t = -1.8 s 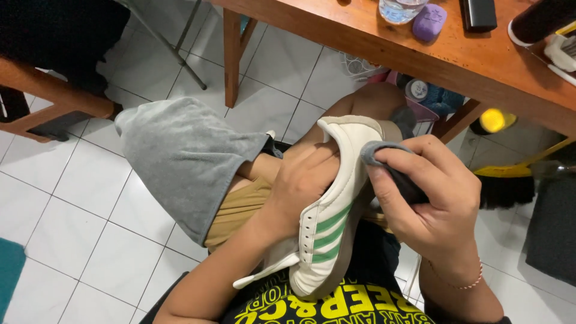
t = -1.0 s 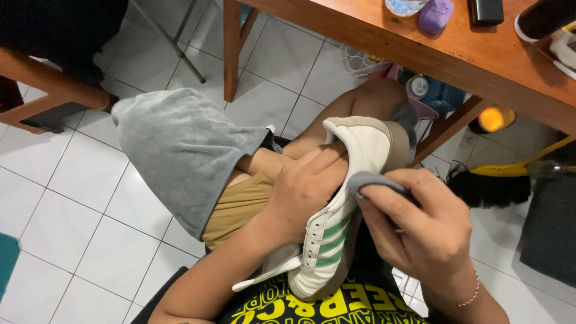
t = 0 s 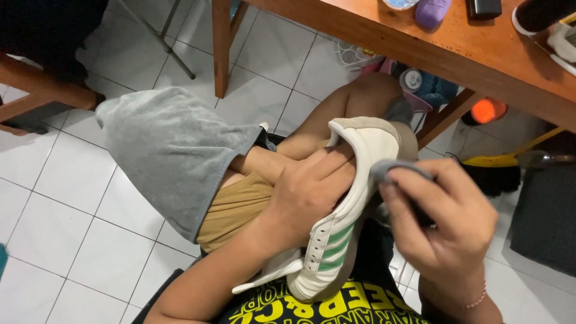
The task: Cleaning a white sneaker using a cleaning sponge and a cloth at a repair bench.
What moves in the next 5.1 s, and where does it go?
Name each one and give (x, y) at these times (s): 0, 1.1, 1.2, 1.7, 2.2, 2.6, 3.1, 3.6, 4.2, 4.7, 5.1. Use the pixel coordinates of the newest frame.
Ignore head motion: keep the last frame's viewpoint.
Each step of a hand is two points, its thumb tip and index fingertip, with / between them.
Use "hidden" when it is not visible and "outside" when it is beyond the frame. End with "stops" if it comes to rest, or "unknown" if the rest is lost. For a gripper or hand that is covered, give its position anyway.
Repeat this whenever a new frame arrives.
white sneaker with green stripes: (347, 209) (346, 207) (343, 205) (338, 204) (336, 204) (337, 202) (337, 196) (341, 195) (340, 201) (337, 201) (343, 204)
gray cleaning cloth: (398, 178) (393, 173) (385, 183) (367, 199) (367, 190) (374, 190) (349, 210) (340, 214) (385, 171) (369, 195) (380, 185)
left hand: (357, 178)/(356, 180) (353, 180)/(355, 170) (349, 179)/(352, 170) (345, 174)/(347, 169) (341, 172)/(337, 175) (342, 173)/(342, 170) (342, 170)/(341, 169) (339, 171)/(344, 166) (345, 172)/(347, 169) (343, 173)/(349, 157) (351, 178)/(357, 164)
right hand: (387, 181)/(390, 173) (380, 191)/(383, 174) (376, 200)/(377, 183) (355, 220)/(361, 201) (355, 210)/(355, 195) (365, 202)/(364, 195) (348, 222)/(346, 211) (338, 226)/(334, 213) (373, 185)/(375, 178) (365, 206)/(367, 197) (376, 196)/(380, 187)

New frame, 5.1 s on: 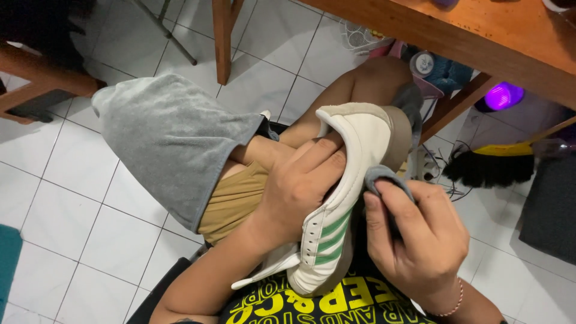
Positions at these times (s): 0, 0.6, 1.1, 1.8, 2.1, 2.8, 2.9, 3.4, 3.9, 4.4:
white sneaker with green stripes: (343, 198) (354, 203) (358, 204) (349, 198) (358, 201) (360, 195) (357, 194) (356, 184) (358, 177) (351, 181)
gray cleaning cloth: (383, 178) (420, 142) (427, 126) (412, 169) (438, 179) (402, 181) (390, 184) (352, 198) (361, 188) (363, 187)
left hand: (352, 171)/(359, 156) (357, 171)/(368, 161) (366, 173)/(379, 158) (349, 170)/(354, 167) (353, 185)/(366, 161) (363, 195)/(374, 165) (364, 193)/(373, 164) (361, 193)/(369, 159) stops
right hand: (378, 189)/(383, 180) (410, 153)/(409, 147) (415, 133)/(415, 127) (410, 176)/(411, 166) (471, 144)/(447, 137) (393, 190)/(399, 186) (381, 196)/(386, 192) (350, 207)/(351, 199) stops

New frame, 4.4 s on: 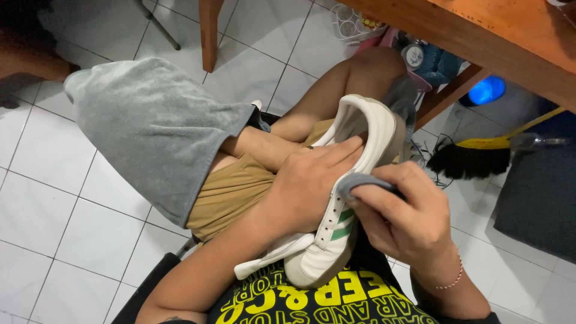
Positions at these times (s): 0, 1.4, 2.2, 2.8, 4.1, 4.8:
white sneaker with green stripes: (347, 176) (347, 189) (344, 188) stops
gray cleaning cloth: (362, 183) (387, 176) (372, 185) (371, 189) (399, 162) (381, 173)
left hand: (361, 185)/(367, 155) (356, 184)/(363, 152) (361, 181)/(367, 157) (359, 184)/(365, 155) (351, 181)/(362, 153) (348, 180)/(361, 154)
right hand: (350, 201)/(352, 195) (373, 192)/(377, 183) (362, 193)/(368, 187) (361, 200)/(365, 192) (385, 158)/(391, 152) (370, 183)/(373, 176)

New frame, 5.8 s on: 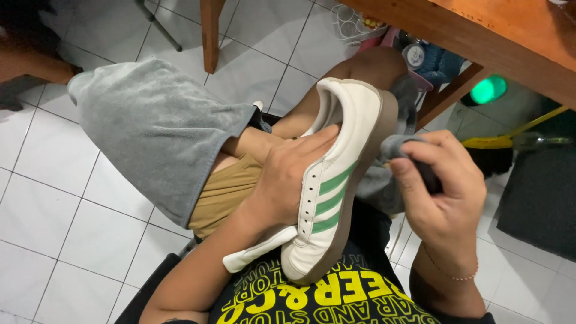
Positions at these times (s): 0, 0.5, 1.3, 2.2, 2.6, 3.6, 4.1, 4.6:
white sneaker with green stripes: (337, 178) (328, 180) (331, 148) (334, 144) (335, 142) (306, 129) (308, 131) (316, 129)
gray cleaning cloth: (392, 167) (383, 162) (385, 154) (387, 139) (388, 137) (384, 141) (389, 140) (398, 146)
left hand: (338, 177)/(345, 143) (331, 175)/(337, 153) (334, 187)/(332, 191) (336, 190)/(335, 193) (338, 193)/(336, 196) (316, 159)/(303, 183) (313, 155)/(307, 175) (353, 218)/(337, 141)
right hand: (396, 158)/(398, 151) (406, 148)/(388, 143) (385, 175)/(379, 173) (367, 176)/(359, 175) (372, 178)/(361, 179) (351, 201)/(352, 191) (345, 210)/(344, 201) (406, 185)/(414, 172)

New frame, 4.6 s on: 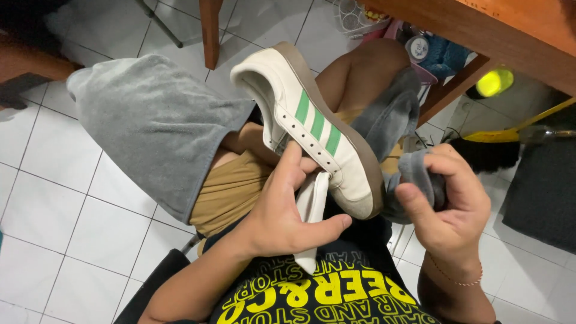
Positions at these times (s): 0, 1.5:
white sneaker with green stripes: (311, 128) (316, 147)
gray cleaning cloth: (396, 144) (367, 148)
left hand: (349, 218)/(333, 139) (339, 220)/(322, 170)
right hand: (404, 184)/(413, 171) (346, 214)/(341, 203)

